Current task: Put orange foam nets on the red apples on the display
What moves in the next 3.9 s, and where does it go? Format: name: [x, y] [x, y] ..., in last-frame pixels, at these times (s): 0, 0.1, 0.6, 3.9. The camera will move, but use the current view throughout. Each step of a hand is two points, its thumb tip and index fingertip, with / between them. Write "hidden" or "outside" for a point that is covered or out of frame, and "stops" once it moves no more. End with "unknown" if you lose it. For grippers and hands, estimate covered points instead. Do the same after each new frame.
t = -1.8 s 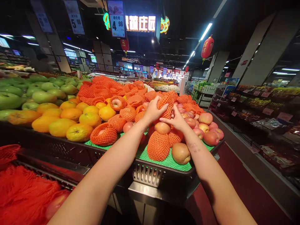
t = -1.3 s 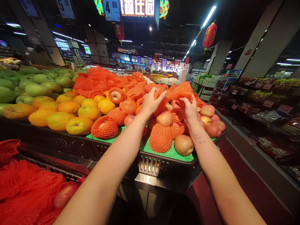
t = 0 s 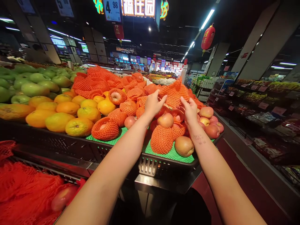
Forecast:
orange foam net: [174, 95] [174, 96] [178, 90] [169, 105]
red apple: [165, 120] [165, 120] [165, 120] [169, 108]
left hand: [166, 97]/[163, 99] [167, 98]/[162, 98] [175, 112]/[175, 91] [157, 101]/[158, 103]
right hand: [179, 97]/[181, 99] [180, 97]/[182, 98] [174, 101]/[175, 99] [174, 101]/[170, 103]

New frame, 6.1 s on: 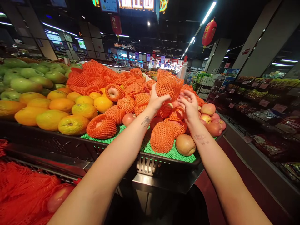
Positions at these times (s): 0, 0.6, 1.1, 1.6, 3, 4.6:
orange foam net: [168, 86] [173, 94] [172, 98] [174, 94] [162, 110] [162, 110]
red apple: [168, 90] [173, 96] [172, 99] [175, 95] [162, 110] [162, 110]
right hand: [178, 98]/[183, 92] [175, 99]/[179, 92] [175, 98]/[179, 98] [174, 97]/[180, 93] [174, 96]/[174, 98] [167, 95]/[169, 94]

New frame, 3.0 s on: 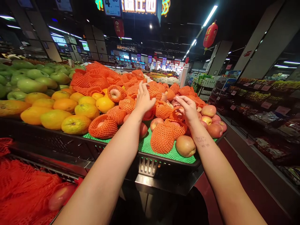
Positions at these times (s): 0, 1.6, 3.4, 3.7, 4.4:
orange foam net: hidden hidden [161, 82] [169, 87] [170, 95]
left hand: [152, 99]/[150, 88] [157, 100]/[157, 97] [158, 92]/[157, 85] [157, 93]/[155, 91] [149, 93]/[150, 88]
right hand: [174, 97]/[175, 100] [168, 96]/[169, 95] [167, 71]/[161, 78] [167, 82]/[173, 86] [167, 96]/[180, 88]

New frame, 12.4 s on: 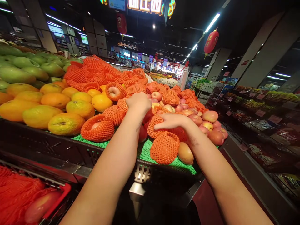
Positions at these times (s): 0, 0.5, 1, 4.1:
red apple: [142, 133] [142, 133] hidden [174, 102]
left hand: [155, 94]/[149, 95] [147, 111]/[139, 107] unknown
right hand: [153, 130]/[155, 127] [163, 105]/[163, 103] [159, 126]/[158, 125] [175, 93]/[177, 96]

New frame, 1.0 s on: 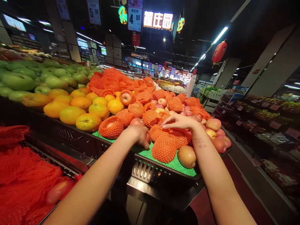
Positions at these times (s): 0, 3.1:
right hand: [162, 129]/[161, 128] [178, 101]/[180, 103]

